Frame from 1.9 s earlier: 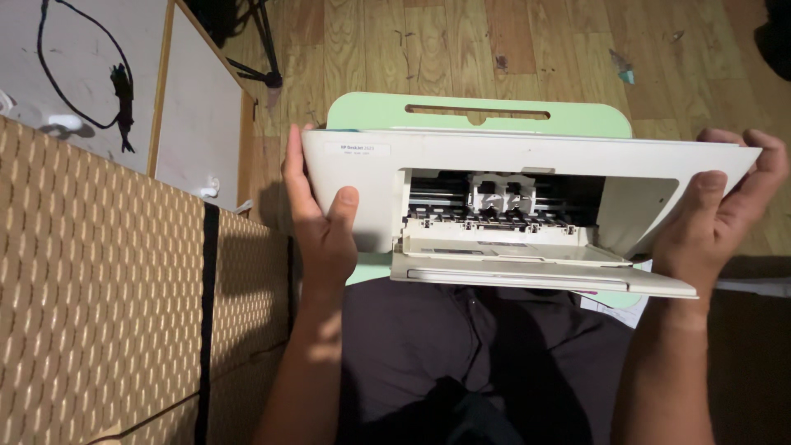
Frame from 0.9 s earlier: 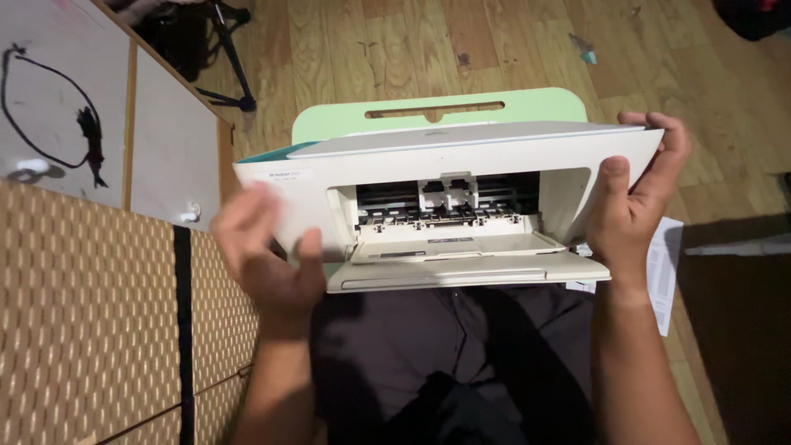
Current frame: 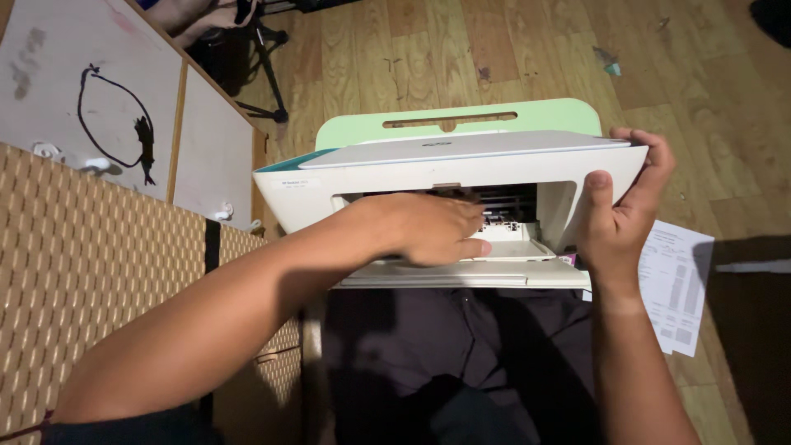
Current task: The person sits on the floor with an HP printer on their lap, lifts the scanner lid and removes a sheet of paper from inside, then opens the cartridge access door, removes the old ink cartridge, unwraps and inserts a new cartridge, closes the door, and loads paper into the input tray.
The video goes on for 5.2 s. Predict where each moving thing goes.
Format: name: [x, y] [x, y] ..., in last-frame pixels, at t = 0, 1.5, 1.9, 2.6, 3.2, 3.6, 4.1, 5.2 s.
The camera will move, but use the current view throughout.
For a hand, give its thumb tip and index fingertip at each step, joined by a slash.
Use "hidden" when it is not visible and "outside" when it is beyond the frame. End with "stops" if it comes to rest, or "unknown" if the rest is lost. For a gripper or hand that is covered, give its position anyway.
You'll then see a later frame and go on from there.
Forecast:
white HP printer: [455, 198] [465, 202] [448, 211] [438, 209] [424, 205] [420, 208] [406, 201] [406, 206]
left hand: [484, 248]/[470, 220] [326, 225]/[355, 186] [284, 177]/[258, 142] [293, 177]/[281, 165] [295, 172]/[282, 162] [294, 172]/[280, 162] [291, 168]/[278, 159] [292, 166]/[279, 159]
right hand: [594, 171]/[633, 139] [589, 165]/[625, 137] [592, 169]/[630, 137] [598, 176]/[638, 141] [479, 248]/[478, 220] [392, 239]/[372, 195] [396, 230]/[370, 189] [491, 227]/[449, 213]

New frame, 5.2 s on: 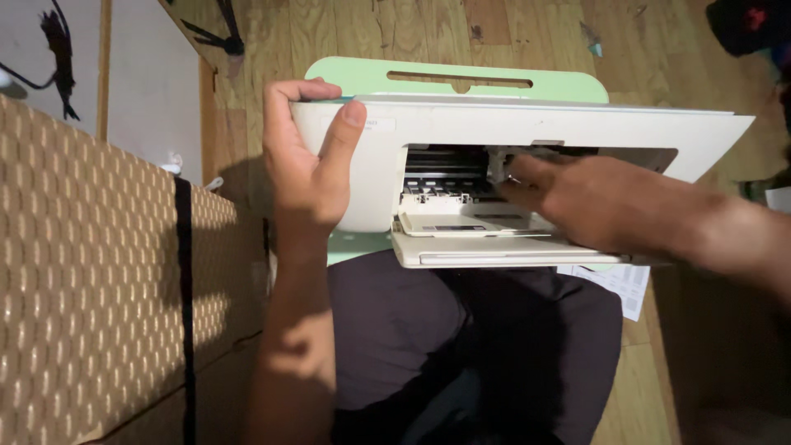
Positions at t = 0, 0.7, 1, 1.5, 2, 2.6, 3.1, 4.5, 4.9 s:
white HP printer: [507, 173] [492, 170] [500, 172] [519, 172] [528, 177] [536, 190] [521, 194] [543, 213] [539, 207]
left hand: [356, 107]/[328, 95] [362, 111]/[328, 102] [360, 115]/[329, 99] [353, 128]/[325, 118] [358, 167]/[323, 114] [370, 221]/[311, 167] [388, 268]/[317, 221] [428, 286]/[373, 253] [575, 204]/[550, 167]
right hand: [556, 200]/[502, 182] [601, 213]/[576, 187] [615, 224]/[582, 201] [716, 274]/[709, 255] [721, 182]/[719, 134] [726, 117]/[698, 77] [698, 79]/[661, 50] [650, 136]/[657, 75] [638, 140]/[663, 73]

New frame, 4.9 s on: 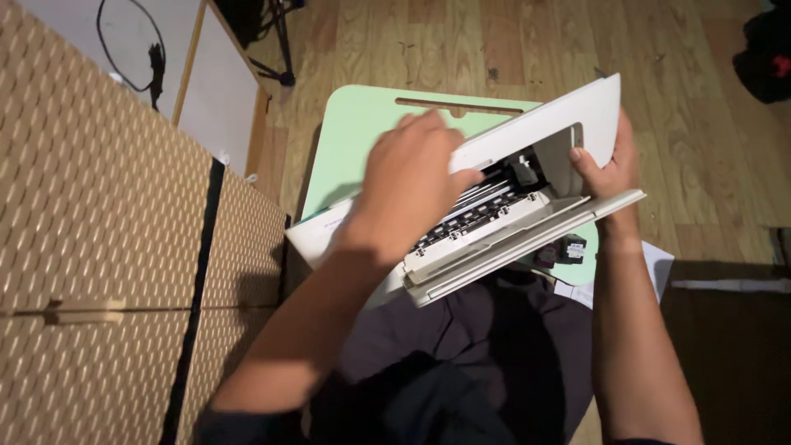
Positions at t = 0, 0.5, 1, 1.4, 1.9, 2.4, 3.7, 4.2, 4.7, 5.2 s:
white HP printer: [476, 198] [475, 203] [470, 209] [473, 219] [473, 219] [472, 221] [467, 212] stops
left hand: [474, 181]/[455, 151] [462, 171]/[465, 160] [476, 165]/[484, 162] [487, 175]/[491, 174] [480, 183]/[487, 177] [492, 180]/[493, 178] [485, 183]/[489, 174] [496, 178]/[497, 179] [496, 182]/[494, 180] [494, 184]/[493, 179]
right hand: [574, 151]/[602, 98] [579, 157]/[594, 108] [536, 279]/[540, 250] [536, 287]/[536, 257] [557, 284]/[545, 259] [554, 207]/[541, 204] [519, 216]/[531, 226] [554, 200]/[550, 196] [551, 199]/[549, 195] [538, 206]/[534, 199]

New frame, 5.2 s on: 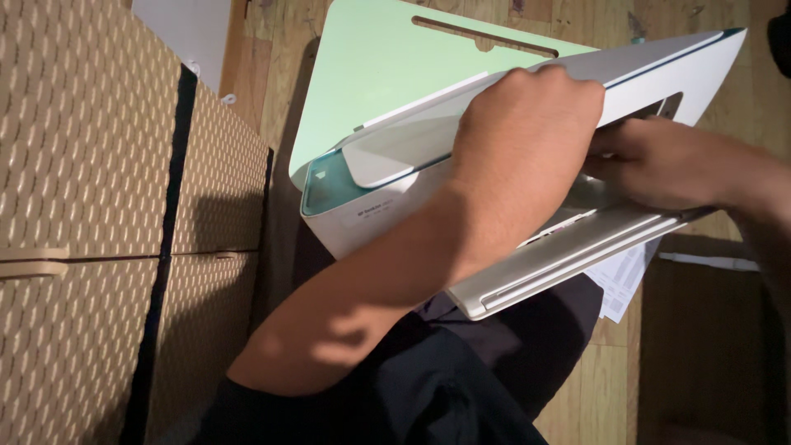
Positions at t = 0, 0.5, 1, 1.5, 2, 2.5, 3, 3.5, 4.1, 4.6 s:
white HP printer: [519, 171] [520, 170] [514, 168] [512, 177] [520, 171] [555, 183] [583, 186] [557, 174] [518, 167] [518, 174]
left hand: [561, 134]/[561, 129] [549, 138]/[556, 130] [556, 125]/[565, 122] [552, 134]/[560, 131] [541, 127]/[546, 126] [556, 158]/[557, 112] [554, 165]/[568, 108] [554, 155]/[551, 128] [545, 139]/[549, 130] [558, 124]/[562, 119]
right hand: [588, 167]/[577, 158] [549, 221]/[546, 215] [642, 209]/[620, 178] [658, 247]/[640, 190] [665, 251]/[661, 188] [741, 260]/[752, 238] [590, 288]/[593, 281] [589, 275]/[603, 266] [568, 218]/[538, 199] [583, 192]/[580, 192]

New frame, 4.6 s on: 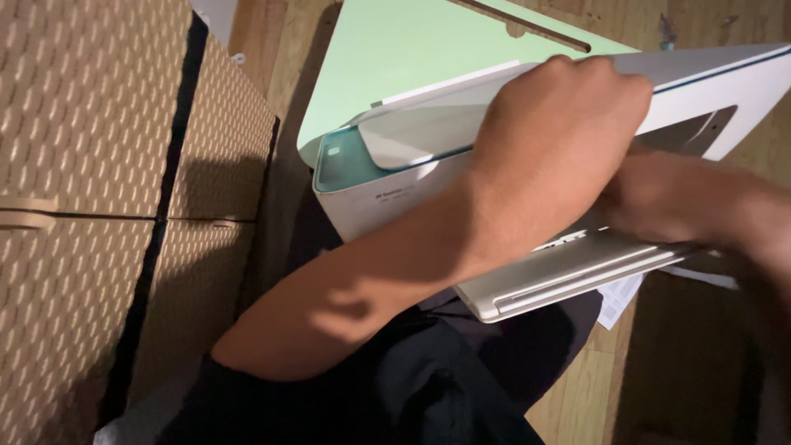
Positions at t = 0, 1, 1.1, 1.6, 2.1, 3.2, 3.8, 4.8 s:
white HP printer: [544, 179] [546, 176] [544, 174] [543, 175] [543, 170] [584, 167] [597, 165] [577, 181]
left hand: [595, 131]/[600, 126] [579, 148]/[586, 139] [578, 146]/[587, 138] [582, 138]/[589, 137] [572, 136]/[576, 129] [547, 144]/[568, 85] [573, 149]/[588, 92] [581, 153]/[594, 98]
right hand: [603, 203]/[597, 202] [586, 207]/[579, 200] [586, 200]/[585, 194] [621, 184]/[624, 188] [673, 213]/[637, 173] [556, 259]/[553, 258] [556, 263]/[566, 266] [574, 265]/[577, 275]

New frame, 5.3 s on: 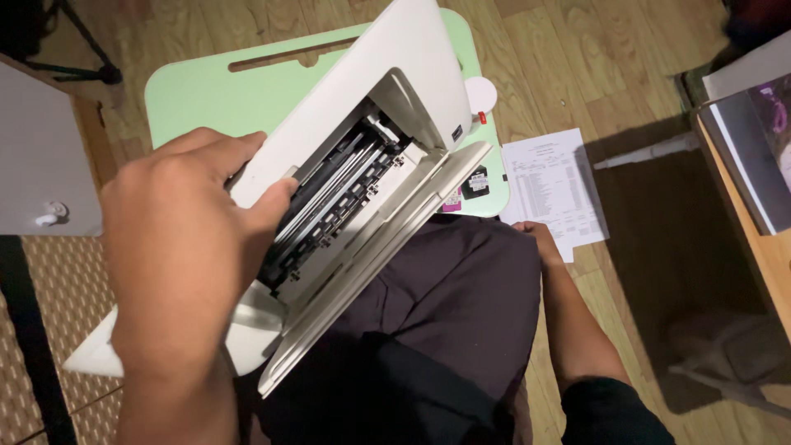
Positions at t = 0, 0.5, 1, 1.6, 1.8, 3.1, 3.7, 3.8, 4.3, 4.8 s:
white HP printer: [315, 210] [318, 209] [313, 210] [303, 211] [301, 211] [223, 215] [251, 203] [252, 211] [229, 217] [236, 212]
white printed paper sheet: [554, 192] [552, 191] [564, 206] [532, 160] [566, 101] [525, 89] [521, 152] [527, 163] [514, 168] [481, 199]
left hand: [289, 182]/[267, 136] [294, 183]/[272, 139] [296, 188]/[279, 147] [294, 177]/[288, 151] [278, 196]/[262, 154] [206, 221]/[150, 140] [198, 217]/[185, 159] [199, 221]/[190, 166] [193, 218]/[182, 180] [221, 219]/[216, 196]
right hand: [502, 226]/[504, 228] [501, 223]/[502, 224] [605, 219]/[608, 209] [607, 253]/[587, 227] [595, 251]/[572, 227] [576, 271]/[542, 241] [567, 294]/[531, 261] [569, 296]/[531, 262] [577, 297]/[534, 264] [539, 335]/[501, 272]

